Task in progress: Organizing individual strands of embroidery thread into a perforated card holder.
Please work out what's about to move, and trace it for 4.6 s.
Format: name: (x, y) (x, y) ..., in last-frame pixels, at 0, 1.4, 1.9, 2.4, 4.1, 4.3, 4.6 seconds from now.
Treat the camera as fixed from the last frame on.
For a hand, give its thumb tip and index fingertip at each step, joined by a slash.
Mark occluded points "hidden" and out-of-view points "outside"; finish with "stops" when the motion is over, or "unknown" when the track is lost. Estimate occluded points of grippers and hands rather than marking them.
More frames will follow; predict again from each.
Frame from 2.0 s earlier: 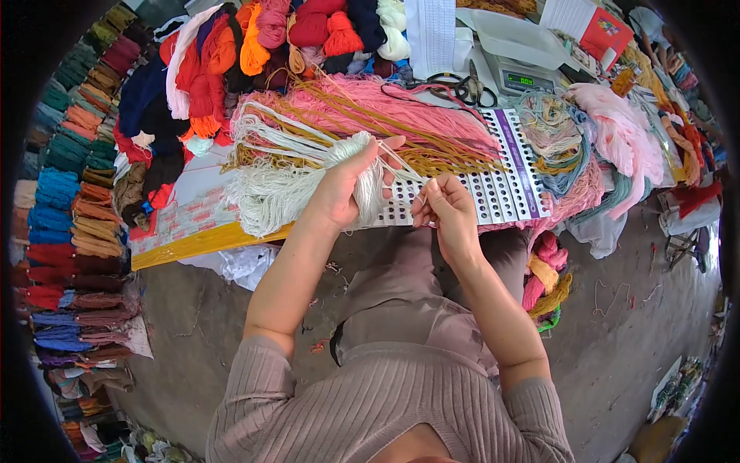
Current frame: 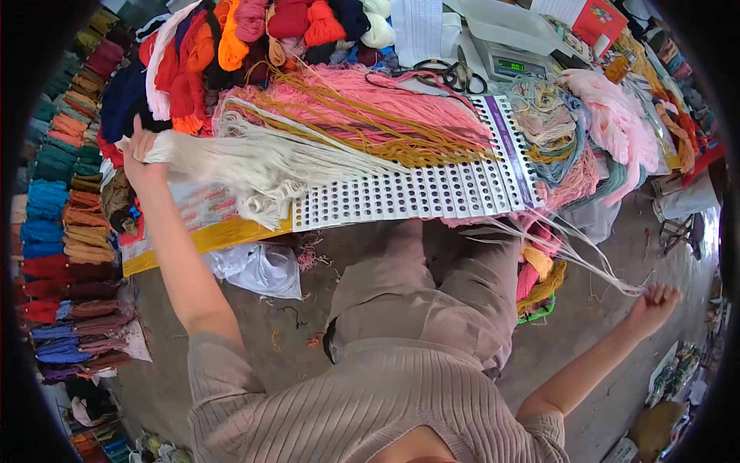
large white thread bundle: (214, 160) (332, 163) (329, 141) (290, 163) (299, 171) (245, 166) (305, 172)
white thread strands: (584, 255) (414, 171) (407, 151) (360, 139) hidden hidden hidden
white thread strands: hidden hidden hidden hidden (566, 212) (593, 260) (561, 253)
left hand: (126, 138)/(135, 122) (396, 156)/(400, 168) (377, 121)/(392, 118) (253, 101)/(259, 104) (246, 127)/(239, 139) (163, 131)/(170, 117) (381, 143)/(400, 148)
right hand: (674, 291)/(669, 298) (433, 176)/(442, 172) (437, 175)/(441, 176) (437, 174)/(440, 182) (632, 242)/(626, 229) (678, 306)/(674, 297) (484, 183)/(488, 172)

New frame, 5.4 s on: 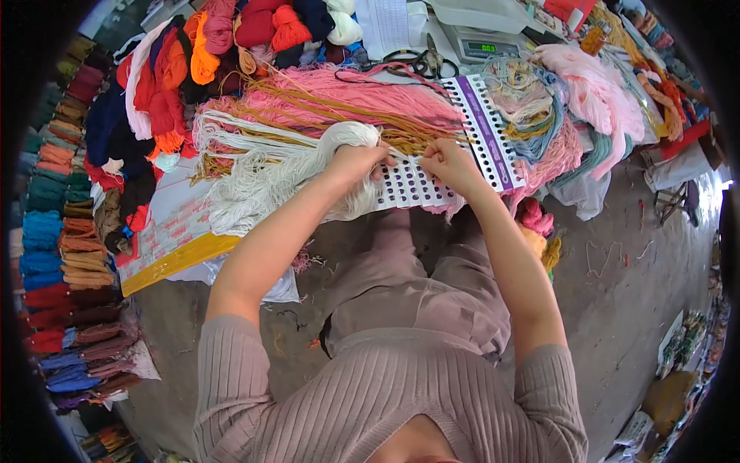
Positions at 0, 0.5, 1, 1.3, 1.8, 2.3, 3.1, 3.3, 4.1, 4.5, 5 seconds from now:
large white thread bundle: (318, 160) (305, 141) (274, 167) (297, 156) (311, 162) (305, 161) (301, 161) (302, 159) (232, 156) (318, 167) (324, 159)
white thread strands: (407, 159) (398, 140) (329, 131) hidden hidden hidden hidden hidden hidden hidden hidden
white thread strands: hidden hidden hidden hidden (397, 157) (395, 157) (400, 159) (395, 159) (583, 255) (434, 154) (423, 156)
left hand: (389, 149)/(392, 157) (378, 128)/(387, 118) (231, 106)/(238, 109) (367, 138)/(384, 136) (362, 127)/(396, 129) (358, 125)/(388, 128) (355, 122)/(393, 125) (357, 117)/(393, 127) (279, 106)/(302, 98) (416, 150)/(427, 163) (407, 155)/(407, 170)
right hand: (422, 163)/(428, 161) (426, 159)/(428, 161) (423, 157)/(426, 168) (397, 168)/(394, 166) (419, 160)/(409, 174) (423, 162)/(414, 178) (429, 162)/(419, 176) (407, 183)/(407, 190) (533, 171)/(529, 160) (439, 156)/(439, 159) (432, 162)/(441, 159)

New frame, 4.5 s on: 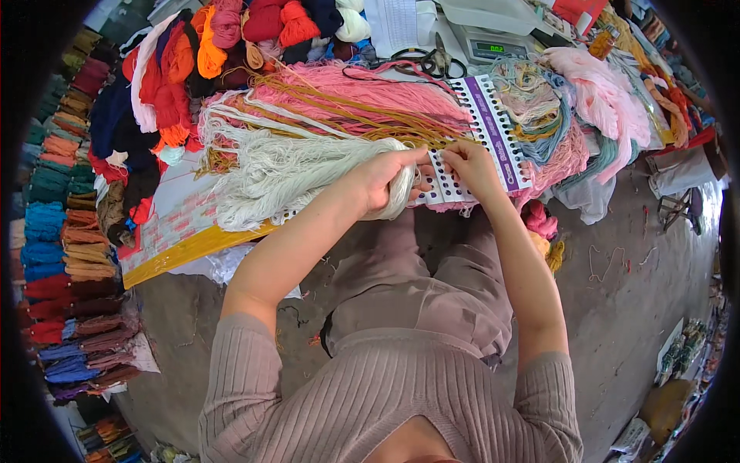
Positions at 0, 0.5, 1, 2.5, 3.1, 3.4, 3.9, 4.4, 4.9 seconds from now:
large white thread bundle: (324, 164) (329, 156) (320, 129) (318, 159) (316, 157) (316, 158) (317, 154) (326, 171) (250, 124)
white thread strands: (439, 153) (429, 155) (404, 134) hidden hidden hidden hidden hidden hidden
white thread strands: hidden hidden hidden (410, 156) (405, 156) (409, 157) (408, 152) (490, 160) (568, 252)
left hand: (422, 149)/(433, 162) (413, 154)/(412, 169) (362, 106)/(372, 109) (386, 129)/(418, 135) (381, 129)/(409, 135) (384, 134)/(413, 140) (382, 128)/(412, 135) (303, 112)/(300, 140) (243, 85)/(263, 76)
right hand: (445, 155)/(444, 158) (438, 161)/(446, 158) (438, 163)/(444, 164) (431, 167)/(423, 177) (423, 172)/(418, 181) (430, 167)/(420, 174) (437, 168)/(430, 177) (564, 172)/(549, 159) (604, 187)/(608, 172)

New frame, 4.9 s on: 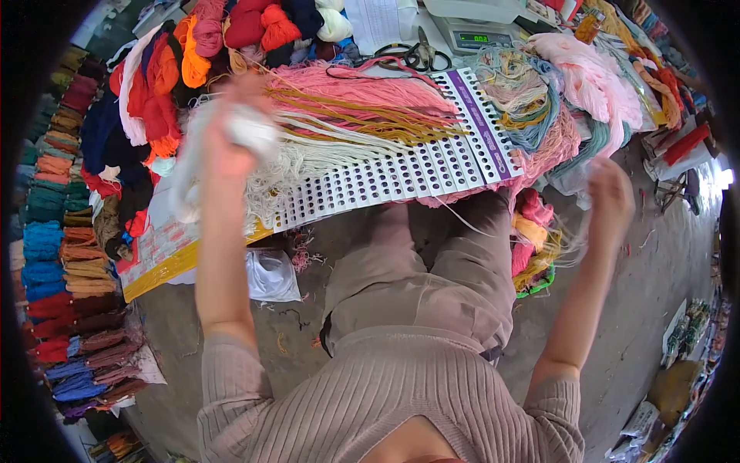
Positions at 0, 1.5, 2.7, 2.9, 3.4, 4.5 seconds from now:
large white thread bundle: (237, 130) (315, 110) (316, 157) (317, 155) (307, 148) (308, 150)
white thread strands: (567, 241) (408, 124) hidden hidden hidden hidden
left hand: (227, 90)/(247, 80) (374, 87)/(382, 91) (376, 131)/(400, 137) (387, 129)/(421, 137) (367, 116)/(400, 121) (364, 117)/(400, 127)
right hand: (599, 173)/(603, 157) (446, 153)/(449, 157) (405, 161)/(403, 159) (414, 160)/(409, 165) (436, 162)/(430, 175) (435, 165)/(425, 179)

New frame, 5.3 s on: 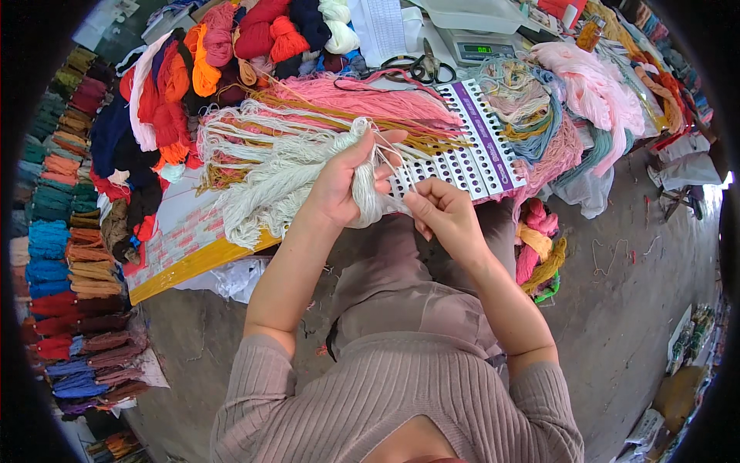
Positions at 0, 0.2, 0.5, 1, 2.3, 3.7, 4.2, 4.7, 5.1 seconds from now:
large white thread bundle: (312, 160) (338, 185) (254, 167) (333, 171) (338, 123) (337, 165) (327, 162) stops
white thread strands: (395, 168) (453, 158) (587, 224) (462, 156) (429, 135) hidden hidden hidden hidden
left hand: (367, 128)/(401, 137) (329, 132)/(328, 160) (175, 139)/(179, 133) (431, 147)/(442, 165) (405, 115)/(413, 125) (402, 134)/(431, 140) (392, 130)/(418, 137) stops
right hand: (415, 192)/(412, 200) (518, 167)/(510, 161) (674, 272)/(672, 265) (464, 160)/(463, 163) (458, 157)/(459, 159) (440, 174)/(431, 182) (447, 176)/(440, 186) stops

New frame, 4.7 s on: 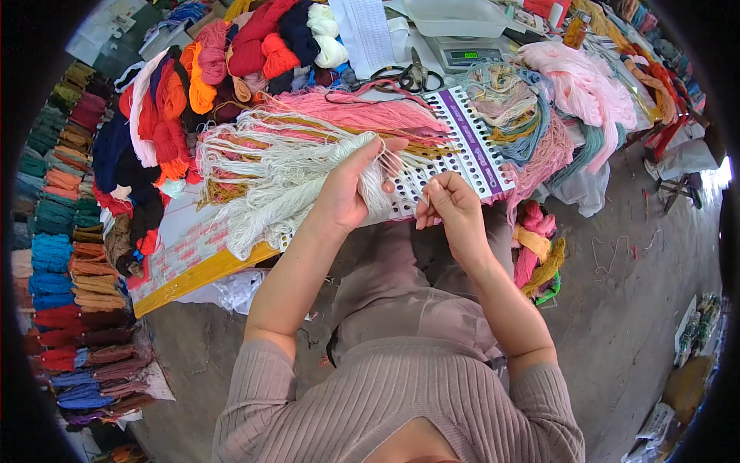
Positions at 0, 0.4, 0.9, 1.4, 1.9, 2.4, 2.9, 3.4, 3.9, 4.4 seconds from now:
large white thread bundle: (314, 174) (313, 171) (313, 173) (251, 178) (323, 181) (345, 171) (348, 168) (343, 129) (332, 161) (327, 155)
white thread strands: (407, 167) (405, 169) (400, 179) (579, 213) (569, 231) (452, 157) (447, 153) (426, 134) (395, 135) hidden
left hand: (375, 139)/(400, 144) (376, 138)/(402, 143) (374, 138)/(404, 145) (165, 154)/(163, 167) (418, 150)/(434, 161) (446, 160)/(450, 168) (427, 153)/(432, 162) (393, 105)/(406, 106) (308, 103)/(316, 105) (393, 144)/(406, 141)
right hand: (434, 183)/(427, 192) (430, 186)/(424, 192) (421, 198)/(418, 203) (667, 248)/(664, 240) (484, 165)/(483, 158) (460, 158)/(461, 159) (459, 164)/(465, 161) (460, 164)/(463, 156) (454, 177)/(458, 160) (430, 183)/(433, 175)

